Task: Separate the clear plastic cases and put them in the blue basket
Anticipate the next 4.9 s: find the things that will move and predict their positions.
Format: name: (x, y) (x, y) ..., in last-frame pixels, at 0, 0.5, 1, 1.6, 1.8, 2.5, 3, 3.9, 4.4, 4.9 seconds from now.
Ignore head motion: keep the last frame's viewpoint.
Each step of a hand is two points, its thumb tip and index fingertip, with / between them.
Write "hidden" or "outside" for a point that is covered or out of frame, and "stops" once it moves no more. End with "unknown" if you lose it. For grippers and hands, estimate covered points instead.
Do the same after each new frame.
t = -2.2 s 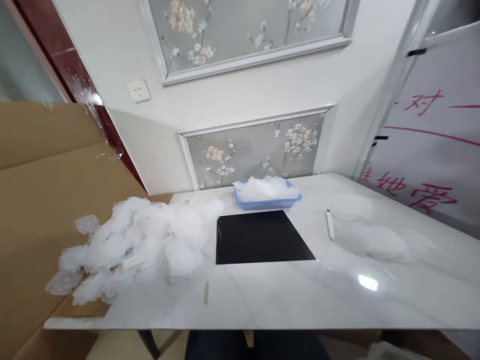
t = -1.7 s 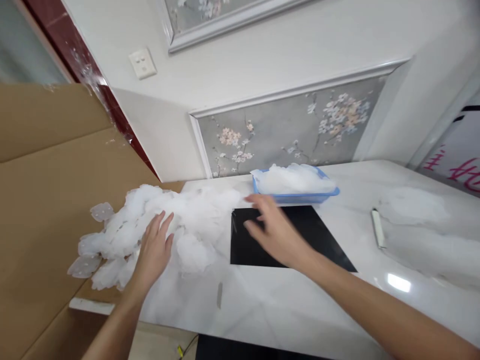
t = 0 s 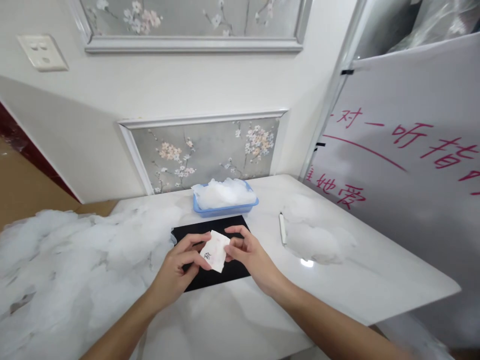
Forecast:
white paper label: (215, 250) (216, 249) (218, 245) (225, 220) (309, 198) (349, 226) (353, 243) stops
left hand: (199, 258)/(207, 270) (215, 244)/(208, 232) (208, 241)/(203, 229) (209, 238)/(203, 228) (207, 237)/(204, 229) (211, 242)/(209, 238) (167, 250)/(165, 230) (183, 258)/(182, 241) (211, 252)/(214, 243) (211, 249)/(214, 245)
right hand: (224, 245)/(226, 233) (221, 238)/(217, 224) (223, 231)/(223, 227) (241, 217)/(240, 220) (325, 202)/(326, 204) (362, 226)/(352, 218) unknown

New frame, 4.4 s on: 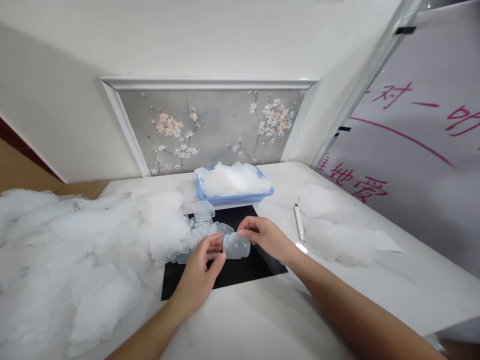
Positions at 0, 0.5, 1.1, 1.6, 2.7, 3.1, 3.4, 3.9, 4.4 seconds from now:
bunch of clear plastic cases: (236, 245) (232, 250) (230, 250) (227, 251) (246, 225) (256, 226) (243, 234) (256, 242) (257, 235)
clear plastic case: hidden hidden hidden hidden (218, 229) (222, 240) (221, 241) (234, 231) hidden
left hand: (223, 250)/(224, 237) (223, 247)/(223, 239) (222, 246)/(223, 238) (218, 244)/(220, 236) (215, 229)/(212, 233) (213, 227)/(221, 224) (208, 223)/(222, 223) (209, 239)/(212, 235) (207, 223)/(204, 229)
right hand: (238, 232)/(240, 235) (242, 219)/(233, 230) (240, 224)/(232, 228) (240, 255)/(221, 241) (254, 202)/(243, 214) (251, 218)/(255, 214) (236, 251)/(226, 241) (242, 222)/(238, 223) (247, 217)/(245, 222)

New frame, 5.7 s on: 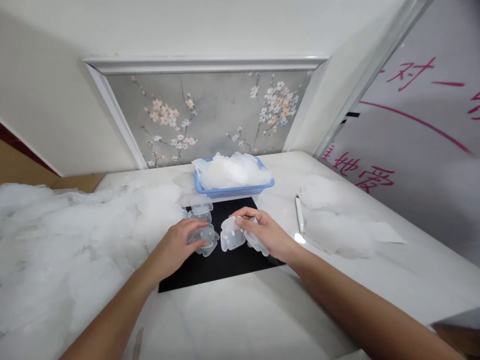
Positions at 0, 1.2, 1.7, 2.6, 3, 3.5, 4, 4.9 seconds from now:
bunch of clear plastic cases: (257, 240) (243, 235) (251, 243) (262, 229) (262, 244) (262, 245) (243, 249) (259, 245)
clear plastic case: (203, 237) (211, 234) (227, 226) hidden hidden hidden hidden hidden
clear plastic case: hidden (210, 251) (210, 251) (210, 251) (211, 252) (210, 248) (205, 257) (228, 234)
left hand: (208, 239)/(210, 224) (194, 214)/(208, 216) (212, 244)/(214, 223) (210, 263)/(215, 251) (208, 255)/(215, 223) (206, 234)/(214, 219) (204, 229)/(211, 216) (202, 226)/(205, 230)
right hand: (234, 219)/(232, 221) (234, 241)/(221, 218) (234, 220)/(241, 224) (250, 199)/(259, 215) (242, 229)/(238, 220) (244, 233)/(235, 223) (240, 249)/(212, 236) (238, 226)/(228, 218)

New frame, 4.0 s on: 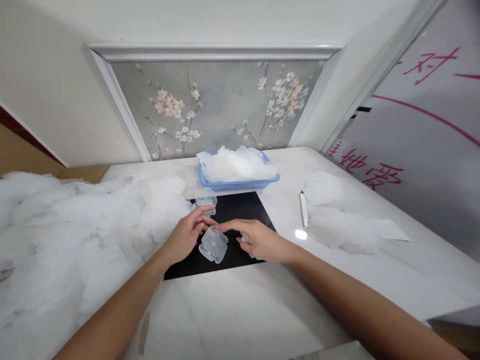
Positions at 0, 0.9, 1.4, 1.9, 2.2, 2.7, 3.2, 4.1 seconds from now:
bunch of clear plastic cases: (247, 240) (264, 236) (260, 231) (243, 245) (263, 242) (267, 238) (264, 240) (263, 243)
clear plastic case: (213, 245) (236, 223) hidden hidden hidden hidden hidden hidden
clear plastic case: (204, 211) (209, 210) (213, 225) (213, 219) (229, 222) (233, 220) hidden hidden
clear plastic case: (205, 201) (205, 201) (205, 201) (205, 201) (208, 204) (207, 213) (214, 222) (233, 222)
left hand: (209, 220)/(215, 208) (206, 218)/(209, 221) (205, 209)/(208, 212) (204, 208)/(213, 208) (205, 216)/(208, 203) (201, 207)/(200, 217) (201, 206)/(214, 207) (190, 235)/(196, 233)
right hand: (244, 241)/(216, 228) (243, 217)/(232, 210) (244, 208)/(243, 214) (227, 228)/(226, 230) (237, 214)/(239, 216) (241, 214)/(238, 211) (239, 215)/(243, 218) (242, 223)/(233, 220)

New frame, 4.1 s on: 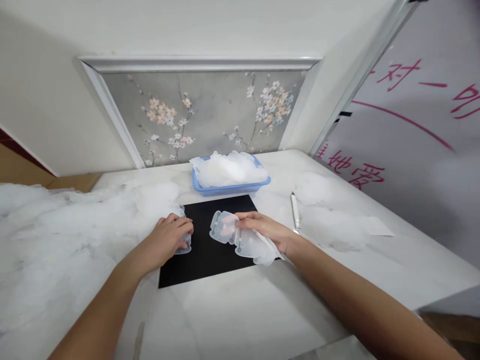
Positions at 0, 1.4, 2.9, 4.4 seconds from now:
bunch of clear plastic cases: hidden (208, 231) (212, 227) (241, 231)
clear plastic case: (182, 241) (190, 248) (191, 251) (209, 236)
left hand: (185, 242)/(191, 239) (201, 222)/(204, 223) (203, 226)/(208, 218) (200, 216)/(206, 219)
right hand: (235, 228)/(227, 225) (200, 165)/(207, 162) (219, 239)/(227, 198) (234, 234)/(222, 223)

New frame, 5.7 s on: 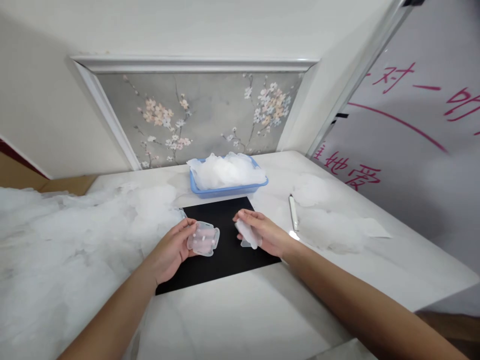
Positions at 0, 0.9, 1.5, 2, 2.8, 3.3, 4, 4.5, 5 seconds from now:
bunch of clear plastic cases: (247, 233) (249, 243) (248, 240) (237, 252) (252, 244) (239, 238) (239, 254) (253, 249) (251, 243)
clear plastic case: (203, 239) (224, 232) hidden hidden hidden hidden hidden hidden hidden
clear plastic case: hidden (178, 232) (206, 238) (208, 236) (226, 231) hidden hidden hidden hidden
clear plastic case: hidden hidden hidden hidden (201, 232) (208, 237) (211, 238) (221, 230) (230, 229)
clear plastic case: hidden hidden hidden hidden hidden hidden hidden (177, 231) (197, 235)
left hand: (199, 222)/(199, 228) (181, 251)/(180, 250) (199, 222)/(201, 226) (195, 218)/(204, 220) (202, 223)/(200, 235) (190, 214)/(208, 218) (194, 222)/(204, 220) (183, 235)/(186, 236) (195, 221)/(198, 221)
right hand: (236, 214)/(239, 221) (233, 220)/(224, 222) (227, 237)/(236, 230) (220, 245)/(220, 245) (232, 219)/(230, 220) (228, 243)/(219, 224) (223, 237)/(221, 239) (230, 227)/(224, 224) (233, 217)/(231, 221)

